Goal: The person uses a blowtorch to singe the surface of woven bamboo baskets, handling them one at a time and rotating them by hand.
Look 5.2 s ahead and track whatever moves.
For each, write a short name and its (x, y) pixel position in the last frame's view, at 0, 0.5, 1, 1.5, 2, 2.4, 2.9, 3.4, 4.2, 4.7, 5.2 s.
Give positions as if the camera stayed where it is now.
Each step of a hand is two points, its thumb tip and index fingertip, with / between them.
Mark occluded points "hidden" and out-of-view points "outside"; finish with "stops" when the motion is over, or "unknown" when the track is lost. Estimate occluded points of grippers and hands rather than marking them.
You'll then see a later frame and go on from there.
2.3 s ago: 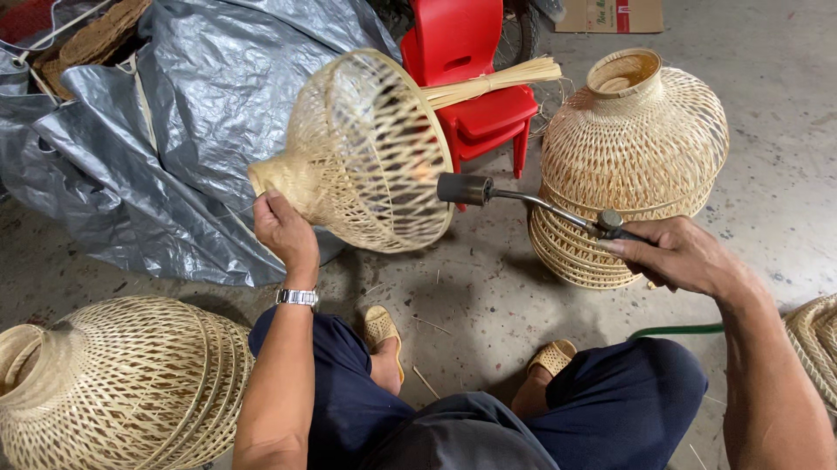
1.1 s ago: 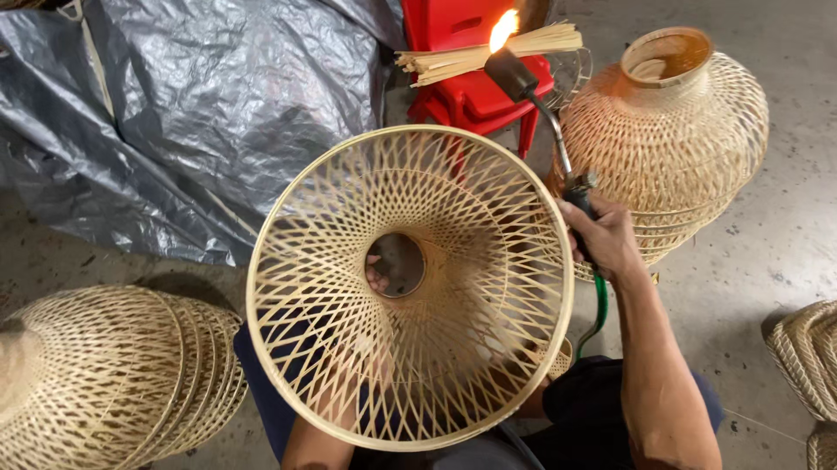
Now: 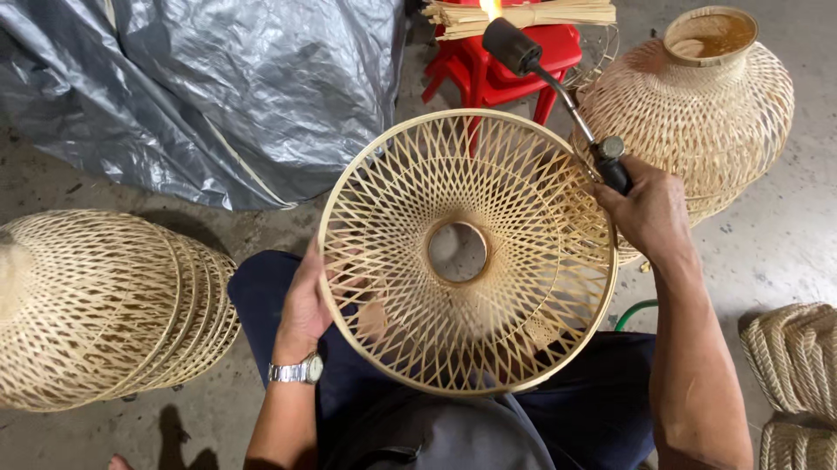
woven bamboo basket: (464, 251) (434, 196) (421, 169) (421, 157) (410, 122) (431, 107) (450, 89) (455, 79) (479, 68) (471, 67) (465, 71)
gas blowtorch with green hose: (573, 111) (477, 211) (481, 183) (483, 183) (509, 229) (505, 171) (484, 170) (462, 170) (489, 122) (516, 152) (512, 159)
left hand: (314, 253)/(331, 225) (326, 207)/(305, 174) (308, 196)/(289, 163) (317, 184)/(290, 145) (301, 154)/(275, 104) (292, 90)/(276, 45) (288, 55)/(271, 6) (255, 47)/outside (276, 61)/(247, 8) (290, 64)/(268, 9) (287, 67)/(261, 16)
right hand: (590, 189)/(605, 174) (529, 259)/(526, 247) (506, 234)/(521, 229) (509, 230)/(524, 228) (538, 266)/(556, 260) (531, 236)/(546, 234) (514, 233)/(527, 236) (503, 236)/(510, 248) (528, 198)/(521, 185) (523, 223)/(541, 222) (535, 233)/(548, 230)

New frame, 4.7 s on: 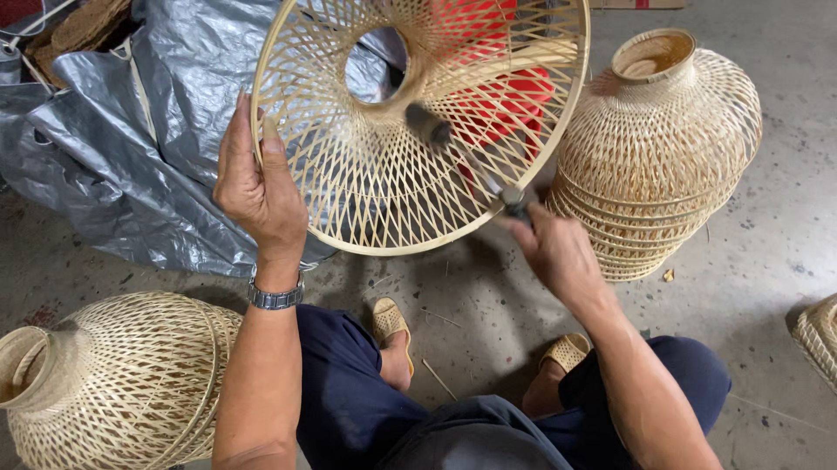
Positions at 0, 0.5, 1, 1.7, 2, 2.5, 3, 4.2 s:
woven bamboo basket: (412, 104) (410, 108) (408, 103) (403, 114) (383, 109) (368, 103) (348, 103) (350, 87)
gas blowtorch with green hose: (477, 166) (473, 172) (438, 188) (486, 116) (526, 161) (555, 157) (487, 201) (532, 207)
left hand: (266, 131)/(241, 95) (265, 134)/(238, 100) (257, 131)/(236, 103) (260, 141)/(239, 110) (243, 140)/(218, 106) (235, 138)/(210, 108) (210, 145)/(182, 116) (203, 119)/(172, 90)
right hand: (496, 226)/(515, 223) (505, 232)/(520, 228) (480, 235)/(490, 223) (508, 202)/(521, 186) (535, 235)/(556, 235) (567, 227)/(584, 213) (513, 248)/(534, 231) (559, 265)/(572, 268)

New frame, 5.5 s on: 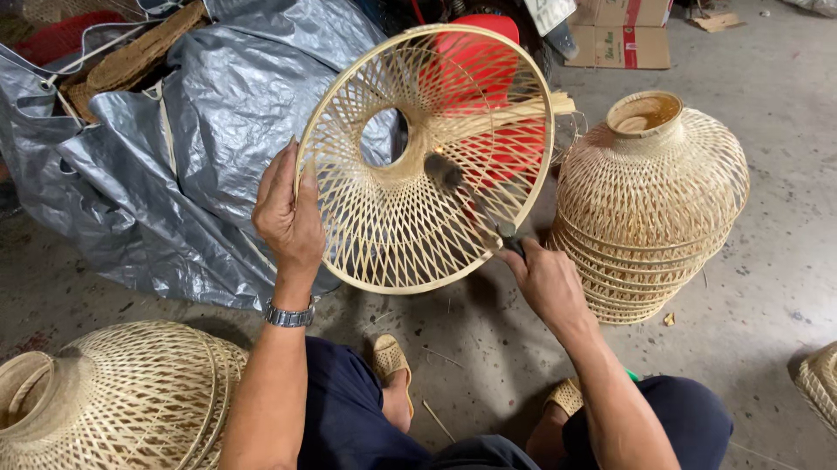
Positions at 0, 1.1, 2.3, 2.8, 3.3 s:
woven bamboo basket: (421, 157) (446, 264) (391, 234) (362, 177) (374, 230)
gas blowtorch with green hose: (480, 209) (417, 199) (548, 250) (561, 301) (615, 254)
left hand: (309, 172)/(294, 145) (430, 295)/(427, 269) (339, 248)/(337, 241) (286, 240)/(292, 235) (283, 245)/(294, 235)
right hand: (500, 254)/(515, 243) (437, 260)/(440, 267) (590, 297)/(612, 293) (616, 348)/(627, 329) (664, 297)/(679, 307)

